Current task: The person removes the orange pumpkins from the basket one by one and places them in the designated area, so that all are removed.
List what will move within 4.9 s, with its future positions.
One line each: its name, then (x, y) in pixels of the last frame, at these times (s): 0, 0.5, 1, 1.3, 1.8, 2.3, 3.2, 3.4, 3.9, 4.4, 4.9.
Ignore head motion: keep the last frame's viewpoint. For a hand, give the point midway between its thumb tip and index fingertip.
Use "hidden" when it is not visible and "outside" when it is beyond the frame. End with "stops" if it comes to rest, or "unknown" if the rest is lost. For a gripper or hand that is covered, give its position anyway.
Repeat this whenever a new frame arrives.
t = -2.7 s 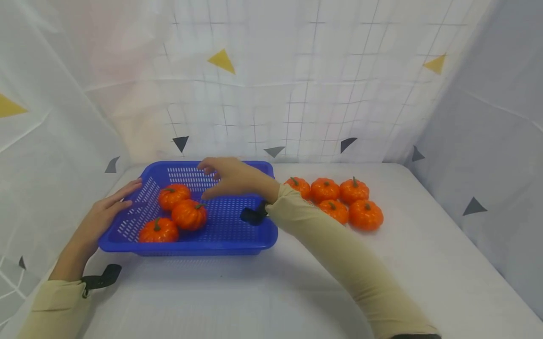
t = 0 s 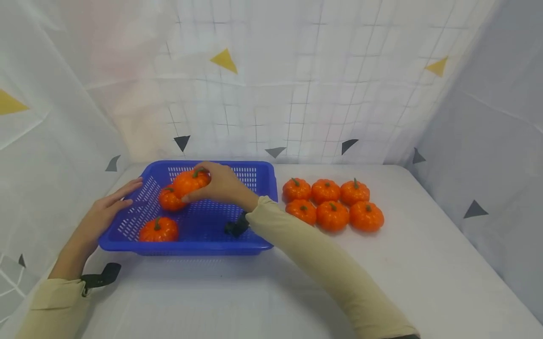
small orange pumpkin: (191, 185) (200, 184) (212, 186) (225, 192) (254, 201) (273, 211) (299, 226) (303, 235) (303, 244) stops
right hand: (193, 187) (201, 185) (213, 186) (226, 193) (256, 202) (275, 211) (301, 227) (306, 233) (309, 244) stops

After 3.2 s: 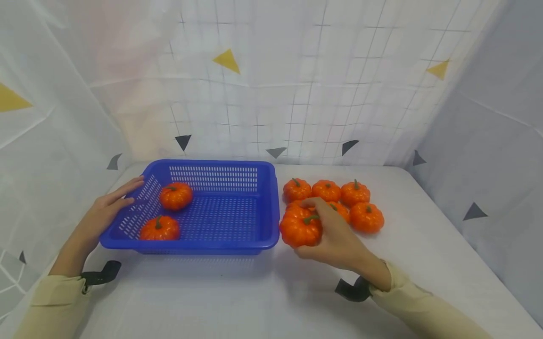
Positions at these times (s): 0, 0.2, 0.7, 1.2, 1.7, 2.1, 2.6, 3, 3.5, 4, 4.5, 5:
small orange pumpkin: (301, 227) (305, 236) (305, 245) stops
right hand: (302, 227) (306, 233) (309, 244) (308, 244) (306, 244) (309, 228) (291, 207) (264, 202) (244, 203) (239, 223) (212, 232) (184, 219)

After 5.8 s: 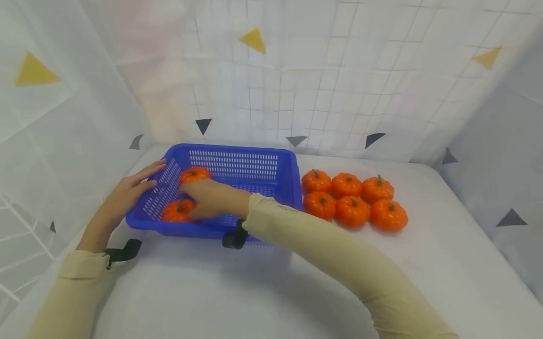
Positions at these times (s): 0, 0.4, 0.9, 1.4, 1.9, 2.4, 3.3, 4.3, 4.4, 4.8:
small orange pumpkin: (180, 212) (180, 212) (183, 213) (187, 208) (201, 188) (219, 184) (258, 183) (285, 191) (287, 190) (290, 187)
right hand: (186, 205) (186, 204) (186, 211) (190, 207) (205, 187) (223, 181) (261, 180) (290, 189) (293, 188) (296, 186)

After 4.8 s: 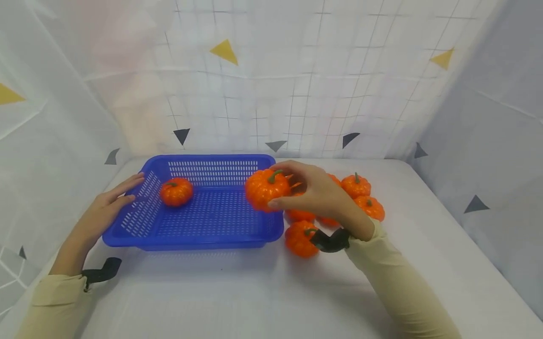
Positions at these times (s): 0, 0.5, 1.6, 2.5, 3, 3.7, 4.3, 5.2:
small orange pumpkin: (268, 190) (289, 194) (333, 216) (345, 233) (342, 238) stops
right hand: (275, 188) (296, 193) (340, 216) (352, 232) (349, 238) (349, 230) (298, 195) (219, 170)

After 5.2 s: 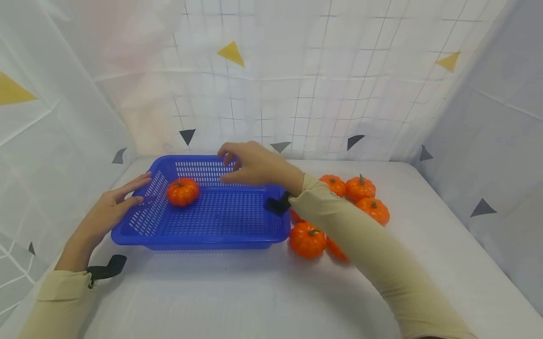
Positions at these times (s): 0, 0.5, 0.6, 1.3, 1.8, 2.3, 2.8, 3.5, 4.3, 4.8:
small orange pumpkin: (182, 192) (182, 192) (182, 192) (182, 192) (181, 192) (181, 192) (185, 195) (188, 185) (190, 185) (200, 181)
right hand: (224, 170) (200, 170) (198, 171) (188, 178) (186, 189) (188, 193) (194, 196) (193, 185) (194, 182) (203, 178)

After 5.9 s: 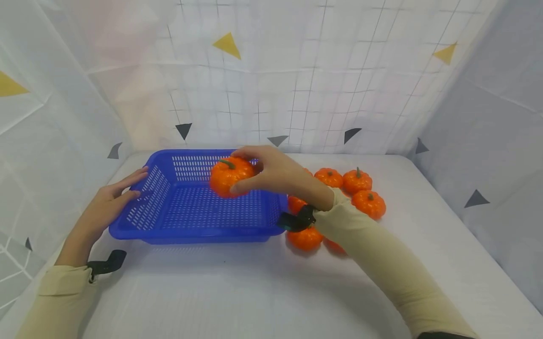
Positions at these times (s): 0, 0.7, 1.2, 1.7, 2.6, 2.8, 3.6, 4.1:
small orange pumpkin: (232, 177) (260, 182) (289, 179) (314, 191) (348, 196) (359, 193) (382, 203) (391, 219)
right hand: (234, 175) (262, 178) (294, 176) (320, 185) (354, 190) (361, 189) (388, 197) (395, 215)

